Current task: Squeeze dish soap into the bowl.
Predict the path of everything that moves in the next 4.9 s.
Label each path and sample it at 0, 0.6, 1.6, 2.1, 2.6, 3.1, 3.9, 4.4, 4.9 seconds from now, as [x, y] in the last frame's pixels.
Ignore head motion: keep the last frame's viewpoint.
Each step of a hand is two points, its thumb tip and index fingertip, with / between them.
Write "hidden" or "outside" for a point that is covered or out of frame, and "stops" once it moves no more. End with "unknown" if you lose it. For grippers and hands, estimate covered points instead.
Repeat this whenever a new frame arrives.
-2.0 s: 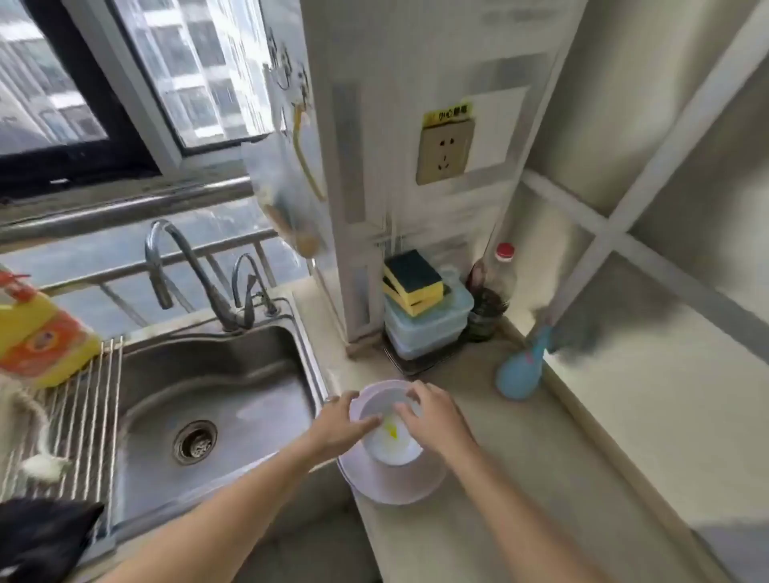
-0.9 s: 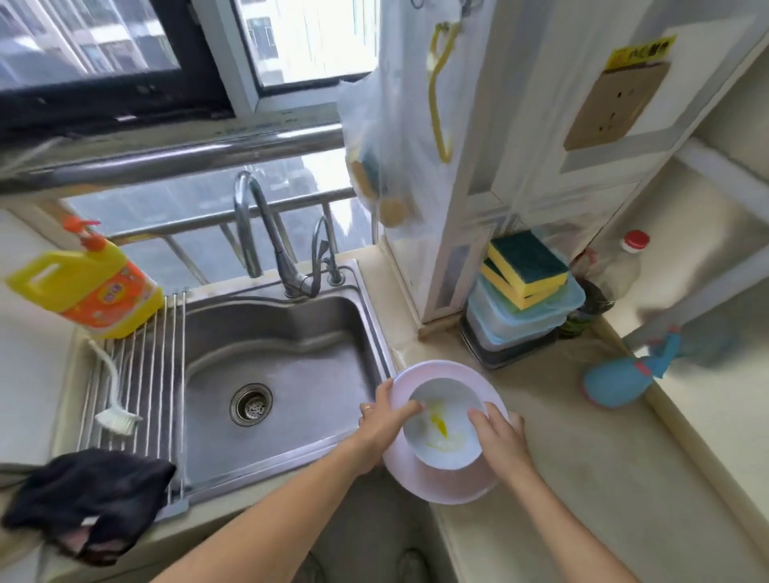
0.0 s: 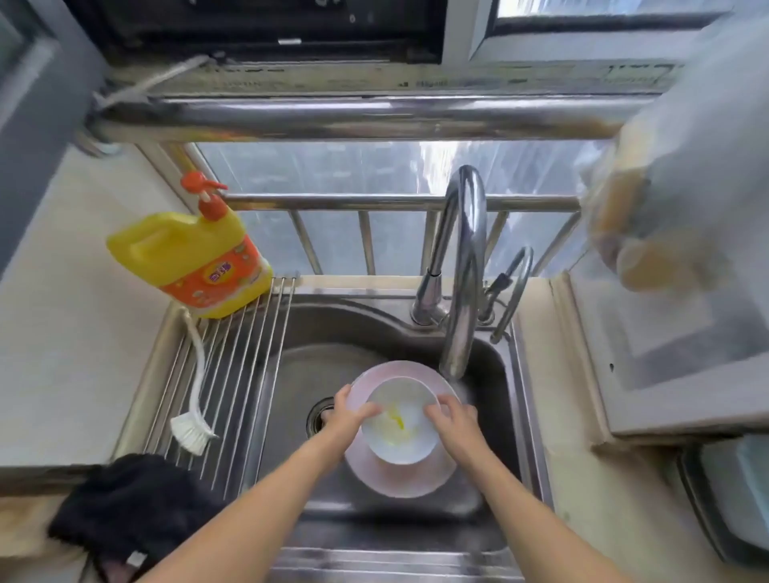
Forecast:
yellow dish soap pump bottle: [201, 263] [201, 263] [234, 263] [331, 343] [346, 353] stops
left hand: [384, 406]/[353, 384] [402, 430]/[365, 399] [239, 238]/[205, 234] [342, 328]/[333, 297] [347, 345]/[342, 331] [354, 333]/[358, 344] [361, 343]/[353, 350] [360, 341]/[353, 351] [358, 342]/[354, 340]
right hand: [428, 407]/[429, 402] [423, 415]/[443, 391] [411, 384]/[406, 388] [422, 375]/[412, 375] [440, 410]/[437, 409] [435, 418]/[426, 417] [422, 426]/[420, 415] [434, 424]/[426, 416] [432, 422]/[426, 416]

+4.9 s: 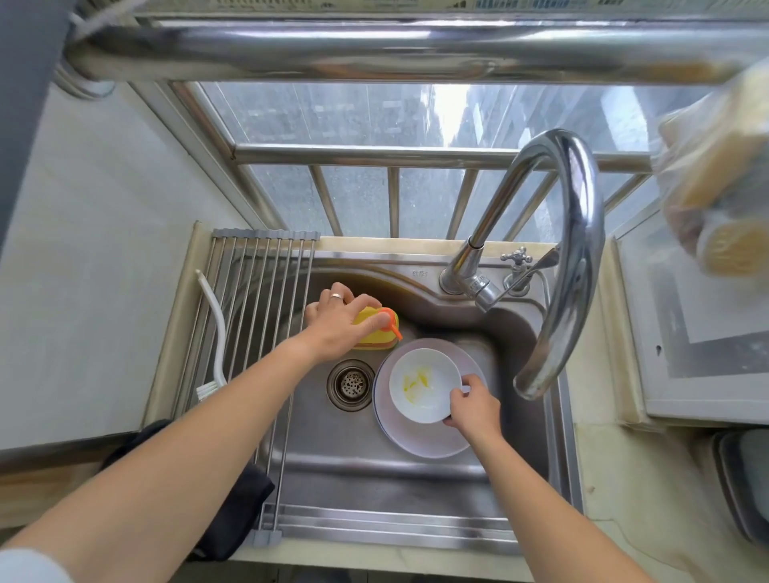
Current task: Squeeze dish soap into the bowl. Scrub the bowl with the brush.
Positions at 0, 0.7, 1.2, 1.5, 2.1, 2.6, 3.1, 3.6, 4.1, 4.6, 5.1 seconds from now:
white bowl with blue pattern: [425, 385] [425, 392] [419, 398] [419, 398] [419, 398] [419, 398] [419, 398] [428, 390] [425, 387] [424, 391] [427, 401]
yellow dish soap pump bottle: [375, 327] [375, 329] [346, 322] [316, 269] [216, 235] stops
white dish brush: [219, 343] [219, 343] [219, 343] [196, 348] [217, 338] [242, 402] [412, 387] [454, 396] [438, 404] [425, 402] [425, 403]
left hand: [388, 315]/[379, 309] [382, 320]/[366, 301] [314, 264]/[324, 270] [226, 312]/[229, 309] [211, 364]/[232, 346] [259, 387]/[257, 378] [344, 358]/[358, 371] [392, 393]/[389, 389] [384, 387]/[386, 384] [388, 391]/[389, 387] [384, 398]/[393, 393]
right hand: [458, 393]/[452, 387] [447, 373]/[455, 356] [350, 345]/[369, 308] [331, 292]/[354, 265] [233, 252]/[259, 225] [304, 353]/[269, 322] [452, 390]/[463, 394] [487, 410]/[497, 420] [461, 419]/[448, 411] [447, 410]/[433, 404] [446, 415]/[434, 410]

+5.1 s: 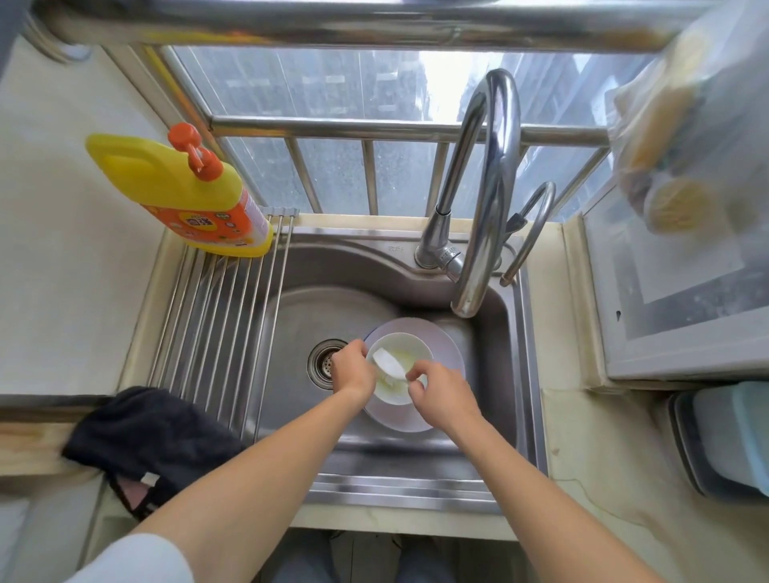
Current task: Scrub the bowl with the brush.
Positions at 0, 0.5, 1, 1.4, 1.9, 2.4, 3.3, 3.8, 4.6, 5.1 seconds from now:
white dish brush: [398, 370] [402, 368] [407, 359] [398, 362] [399, 379] [408, 380] [397, 390] [414, 383] [416, 378] [417, 373]
left hand: [361, 370]/[369, 365] [369, 372]/[367, 369] [367, 368]/[368, 364] [364, 358]/[368, 354] [363, 370]/[374, 365] [364, 367]/[367, 369] [362, 367]/[362, 370] [371, 377]/[366, 362] [362, 358]/[378, 341] [362, 352]/[382, 328]
right hand: [418, 382]/[407, 379] [418, 383]/[408, 379] [430, 378]/[420, 366] [418, 371]/[410, 370] [413, 376]/[425, 390] [427, 381]/[434, 394] [414, 393]/[421, 405] [438, 395]/[434, 395] [440, 381]/[435, 379] [441, 379]/[435, 380]

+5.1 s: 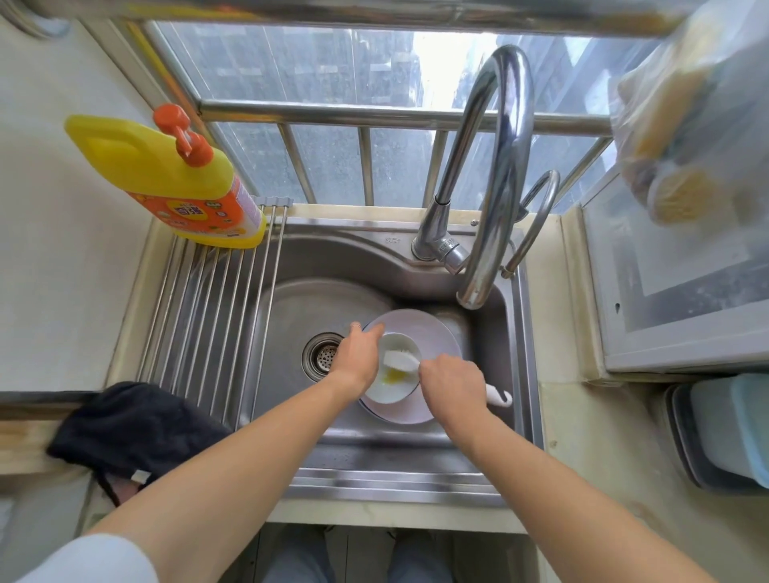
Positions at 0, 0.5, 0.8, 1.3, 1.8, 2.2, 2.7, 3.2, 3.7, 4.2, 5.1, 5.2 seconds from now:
white dish brush: [415, 367] [412, 369] [409, 384] [404, 391] [400, 397] [405, 377] [410, 373] [413, 375] [412, 376] [415, 380] [421, 352] [426, 355]
left hand: [358, 346]/[378, 321] [360, 346]/[381, 320] [360, 388]/[360, 367] [357, 361]/[373, 343] [359, 362]/[364, 348] [352, 374]/[356, 365] [350, 365]/[356, 363] [352, 362]/[360, 358] [351, 377]/[376, 350] [370, 395]/[378, 360] [363, 362]/[368, 366] [363, 361]/[370, 364]
right hand: [439, 373]/[433, 374] [442, 382]/[432, 379] [428, 395]/[425, 399] [426, 403]/[419, 400] [421, 405]/[422, 406] [423, 383]/[425, 388] [435, 380]/[428, 382] [434, 380]/[432, 382] [440, 397]/[419, 377] [434, 387]/[422, 381] [442, 374]/[432, 371] [445, 374]/[436, 373]

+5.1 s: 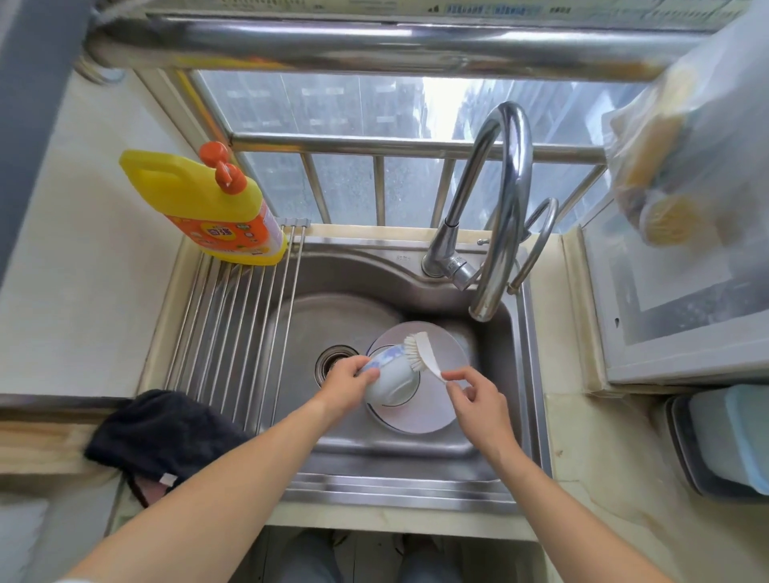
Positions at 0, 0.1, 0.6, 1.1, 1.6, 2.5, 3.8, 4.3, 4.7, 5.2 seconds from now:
white bowl with blue pattern: [389, 375] [391, 374] [392, 373] [392, 372] [390, 369] [395, 373] [382, 352] [372, 346] stops
white dish brush: [431, 363] [436, 366] [427, 356] [432, 352] [436, 357] [434, 351] [430, 342] [415, 350] [416, 340] [415, 333]
left hand: [376, 373]/[381, 377] [376, 372]/[383, 375] [379, 363]/[387, 365] [376, 363]/[383, 365] [371, 359]/[380, 360] [380, 368]/[389, 368] [359, 346]/[367, 347] [350, 341]/[355, 341] [352, 338]/[362, 337] [362, 339]/[367, 338]
right hand: [452, 384]/[442, 382] [455, 385]/[446, 383] [448, 368]/[448, 381] [450, 361]/[447, 373] [455, 368]/[451, 378] [452, 358]/[448, 367] [448, 354]/[444, 365] [439, 363]/[438, 373] [437, 353]/[435, 366] [435, 345]/[432, 355]

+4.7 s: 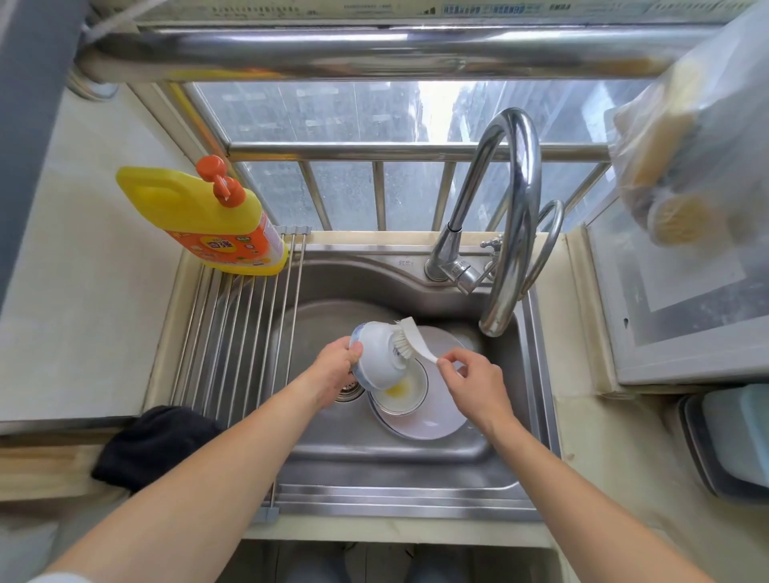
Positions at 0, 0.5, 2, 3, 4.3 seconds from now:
white bowl with blue pattern: [379, 356] [380, 353] [371, 348] [376, 350] [347, 325]
white dish brush: [422, 347] [420, 340] [402, 335] [423, 349] [413, 347]
left hand: [357, 346]/[367, 345] [367, 346]/[372, 346] [359, 341]/[366, 342] [350, 348]/[360, 346] [355, 334]/[346, 337]
right hand: [443, 360]/[442, 373] [441, 352]/[439, 361] [421, 347]/[420, 357] [442, 364]/[440, 377] [431, 354]/[428, 364]

